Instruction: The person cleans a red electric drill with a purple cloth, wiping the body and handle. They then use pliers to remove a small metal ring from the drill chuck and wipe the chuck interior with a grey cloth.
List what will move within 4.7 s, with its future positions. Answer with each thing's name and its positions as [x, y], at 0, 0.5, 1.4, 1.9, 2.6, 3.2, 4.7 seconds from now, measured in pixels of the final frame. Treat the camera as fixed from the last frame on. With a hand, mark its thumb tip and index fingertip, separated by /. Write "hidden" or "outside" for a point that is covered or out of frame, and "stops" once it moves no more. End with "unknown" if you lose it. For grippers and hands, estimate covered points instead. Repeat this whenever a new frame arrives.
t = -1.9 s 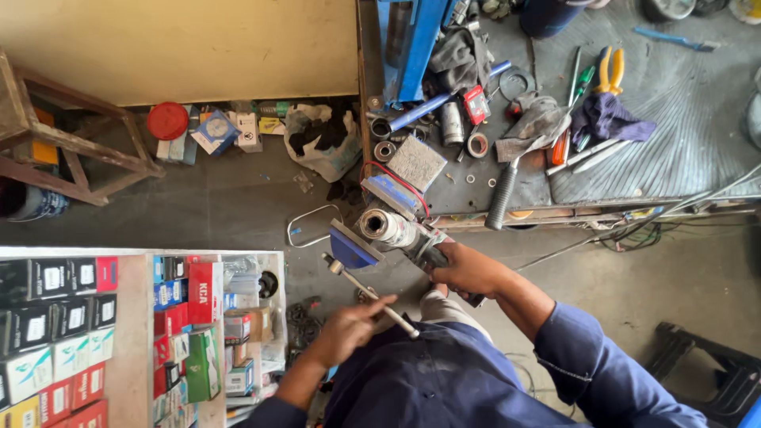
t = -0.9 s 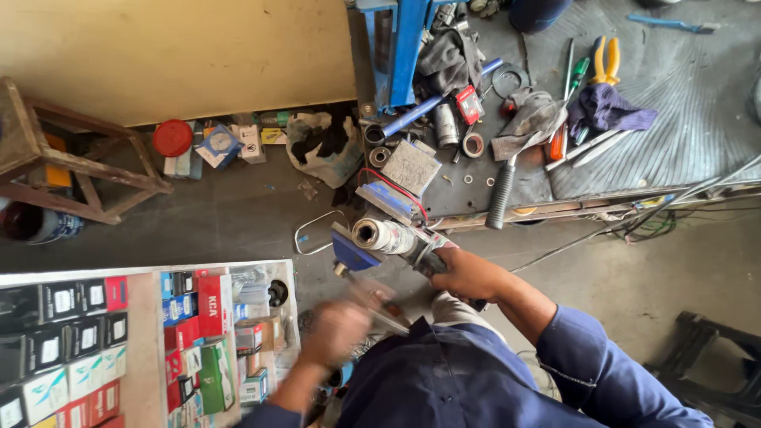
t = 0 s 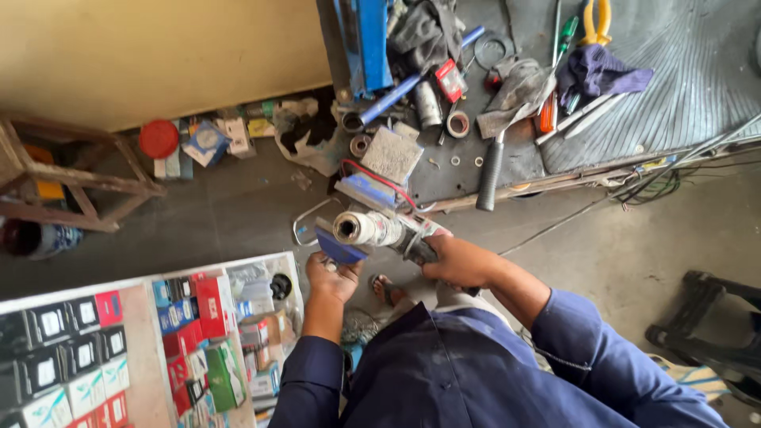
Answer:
red and grey electric drill: [410, 238] [410, 241] [408, 253] [401, 246] [402, 244] [406, 244] hidden
metal vise handle: [331, 267] [314, 266] [358, 287] [348, 272] [335, 263] [347, 275] hidden
steel chisel bit: [594, 115] [594, 115] [594, 115] [594, 115] [594, 115] [594, 115] [633, 96]
steel chisel bit: [573, 119] [573, 119] [573, 119] [573, 119] [573, 119] [573, 119] [613, 135]
dark cylindrical chuck sleeve: [351, 227] [354, 220] [353, 211] [356, 213] [368, 213] [354, 216] hidden
left hand: [323, 234]/[337, 225] [248, 241]/[270, 270] [381, 286]/[361, 293] [361, 263]/[354, 262] [359, 254]/[327, 238] [309, 268]/[298, 261] [642, 123]/[630, 113]
right hand: [425, 272]/[420, 260] [423, 273]/[422, 264] [421, 283]/[419, 278] [419, 277]/[420, 273] [411, 278]/[419, 277] [418, 273]/[431, 254] outside

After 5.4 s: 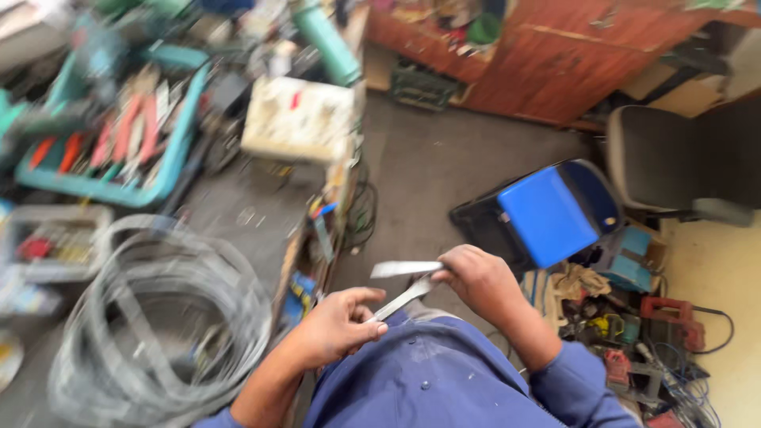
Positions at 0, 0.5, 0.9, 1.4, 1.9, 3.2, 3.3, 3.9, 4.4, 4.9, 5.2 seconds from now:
steel chisel bit: [398, 302] [473, 80] outside outside outside hidden hidden hidden hidden hidden hidden
steel chisel bit: [416, 267] [511, 89] outside outside outside hidden hidden hidden hidden hidden hidden
red-handled circlip pliers: hidden hidden hidden hidden hidden hidden hidden hidden [22, 118] outside [176, 395]
left hand: [385, 335]/[388, 307] [464, 101]/[459, 111] outside outside outside [452, 152]/[402, 114] [420, 168]/[397, 155] [319, 346]/[310, 326] outside/[313, 427] outside outside
right hand: [436, 280]/[445, 264] [518, 94]/[514, 107] outside outside outside [386, 124]/[348, 146] [229, 154]/[222, 162] [85, 125]/[83, 134] outside outside [226, 377]/[157, 406]

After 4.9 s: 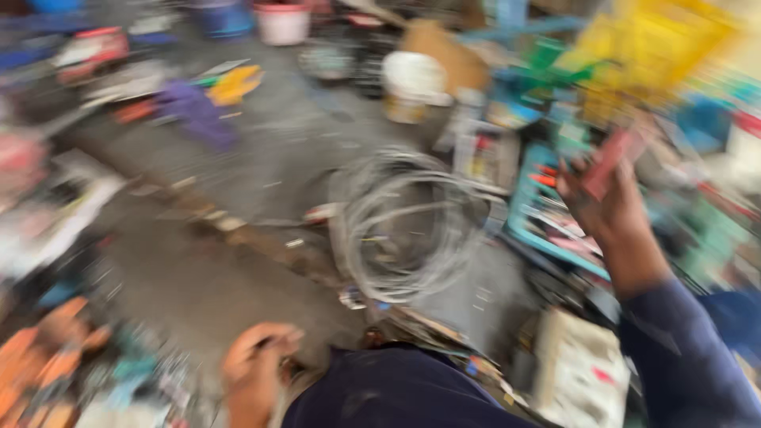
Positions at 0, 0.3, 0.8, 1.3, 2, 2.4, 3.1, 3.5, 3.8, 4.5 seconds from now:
red-handled circlip pliers: [609, 164] [377, 250] [29, 419] outside outside outside outside outside outside outside
left hand: [277, 340]/[287, 331] [281, 358]/[274, 321] outside outside outside outside outside outside outside outside
right hand: [624, 152]/[599, 152] [379, 290]/[371, 233] outside/[12, 416] outside outside outside outside outside outside outside

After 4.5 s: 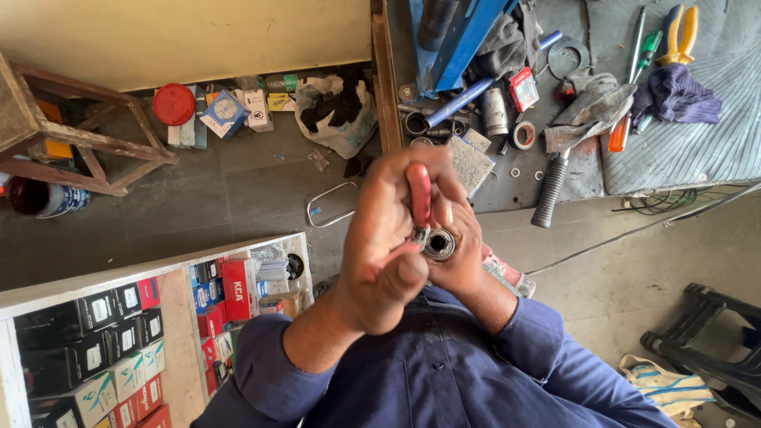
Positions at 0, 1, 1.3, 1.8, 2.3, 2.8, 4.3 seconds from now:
red-handled circlip pliers: [420, 208] [392, 217] [396, 207] [336, 228] [287, 230] [517, 206] [705, 145]
small metal ring: hidden [437, 243] [437, 243] [412, 245] [410, 246] [572, 218] [660, 167]
dark cylindrical chuck sleeve: [439, 244] [435, 243] [435, 242] [434, 241] [471, 221] [645, 170] [708, 141]
left hand: [412, 264]/[436, 159] [357, 232]/[396, 177] [365, 199]/[402, 157] [206, 270]/[322, 190] [72, 287]/[239, 205] [614, 219]/[570, 161] outside
right hand: [402, 239]/[420, 207] [409, 238]/[427, 229] [407, 239]/[428, 230] [407, 253]/[421, 238] [428, 226]/[451, 221] [639, 175]/[659, 158] [700, 166]/[687, 174]

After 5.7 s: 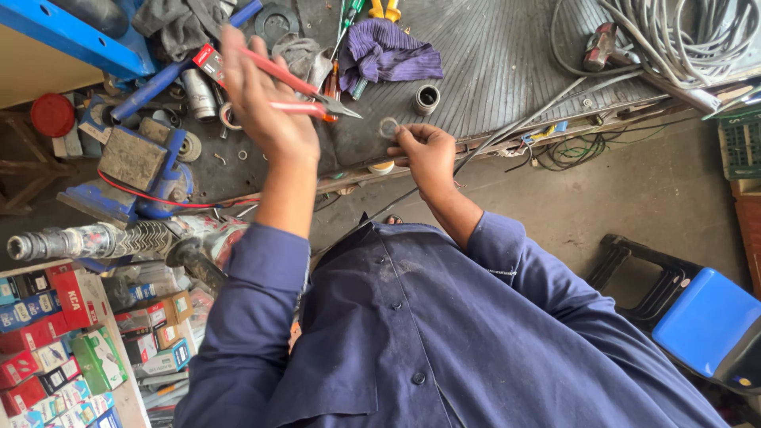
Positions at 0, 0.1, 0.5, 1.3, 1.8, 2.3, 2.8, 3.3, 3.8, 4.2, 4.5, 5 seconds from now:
red-handled circlip pliers: [297, 95] [279, 72] [240, 52] [248, 56] stops
black coil spring: hidden hidden hidden hidden [77, 227] [94, 225] [87, 225] outside [236, 288] [310, 253] [469, 158] outside
left hand: [231, 46]/[215, 9] [188, 33]/[176, 4] [130, 62]/[159, 42] [113, 256]/[74, 243] outside outside outside outside [167, 321]/[163, 292] [255, 273]/[265, 217] [310, 133]/[303, 87] [421, 57]/[412, 52]
right hand: [396, 121]/[392, 124] [403, 117]/[394, 113] [380, 152]/[378, 141] [319, 206]/[313, 194] [323, 233]/[320, 217] [318, 278]/[321, 261] [320, 301]/[325, 284] [320, 295]/[323, 277] [219, 327]/[220, 280] [304, 275]/[302, 246] [429, 161]/[449, 126] [461, 95]/[475, 58]

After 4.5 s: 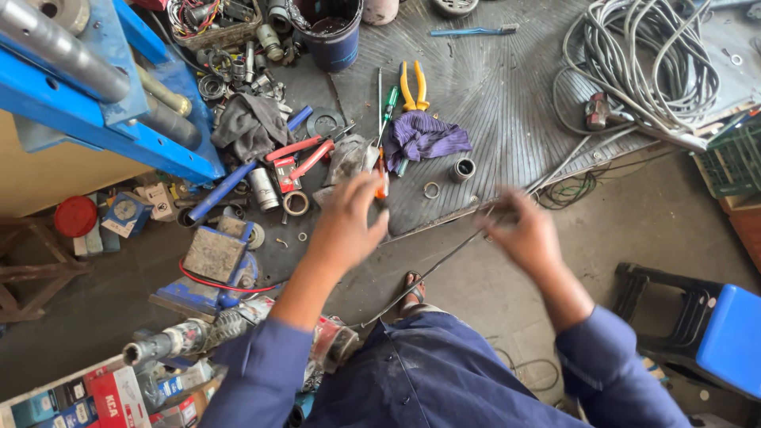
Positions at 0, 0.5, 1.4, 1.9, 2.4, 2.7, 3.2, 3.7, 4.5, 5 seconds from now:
black coil spring: [504, 214] [506, 73] [506, 73] [506, 73] [506, 73] [506, 73] [506, 73] [506, 73] [506, 73] hidden
purple cloth: [426, 137] [440, 144] [562, 222] [563, 224] [532, 198] [517, 121] [507, 124] stops
small pale green screwdriver: [402, 166] [402, 166] [402, 166] [402, 166] [402, 166] [411, 143] [346, 203] [175, 411] [93, 350] [115, 329]
left hand: [387, 213]/[382, 177] [478, 143]/[466, 140] [577, 241]/[576, 230] [568, 237]/[579, 222] [481, 218]/[494, 169] [406, 154]/[403, 146] [386, 209]/[371, 199] outside [35, 392]/[30, 375] [67, 359]/[63, 348]
right hand: [482, 223]/[496, 192] [514, 169]/[519, 138] [605, 253]/[596, 215] [625, 181]/[595, 187] [538, 178]/[543, 181] [529, 161]/[546, 132] [452, 220]/[453, 210] [256, 366]/[247, 349] [137, 380]/[128, 361] [136, 372]/[124, 364]

